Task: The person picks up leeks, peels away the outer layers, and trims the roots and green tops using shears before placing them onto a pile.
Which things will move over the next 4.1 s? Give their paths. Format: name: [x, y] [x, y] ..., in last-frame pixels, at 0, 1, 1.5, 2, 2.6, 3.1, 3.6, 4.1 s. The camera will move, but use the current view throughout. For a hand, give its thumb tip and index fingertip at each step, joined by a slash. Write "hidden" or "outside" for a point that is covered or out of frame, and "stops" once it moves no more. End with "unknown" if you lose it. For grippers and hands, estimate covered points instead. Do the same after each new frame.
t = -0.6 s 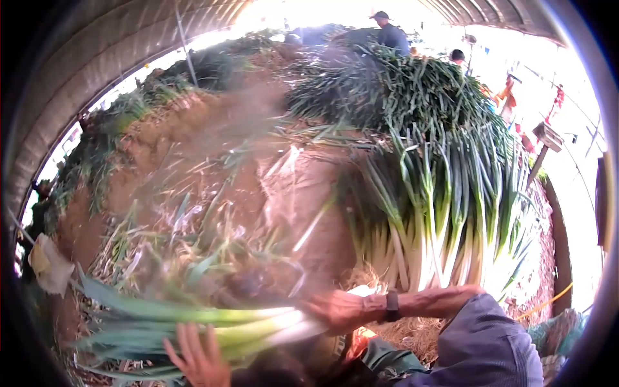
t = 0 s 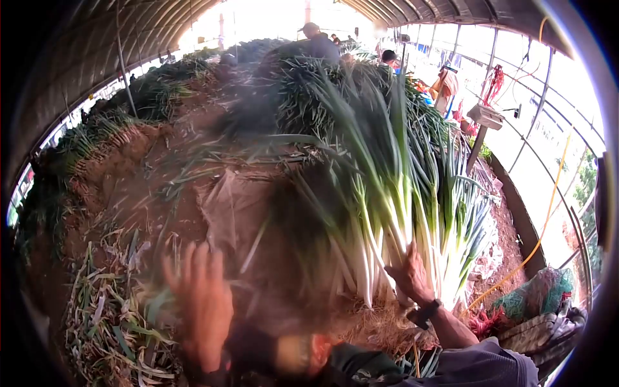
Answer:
bunch of peeled white-stemmed leeks: [392, 198] [381, 213] hidden hidden hidden hidden hidden hidden
metal shears: hidden hidden [200, 353] [200, 353] [190, 348] [175, 368] outside outside
left hand: [222, 282]/[216, 253] outside/[169, 386] outside outside outside outside outside outside
right hand: [386, 272]/[410, 243] [380, 264]/[383, 245] [379, 238]/[376, 220] [202, 353]/[186, 342] [201, 357]/[198, 353] [180, 383]/[176, 375] outside outside

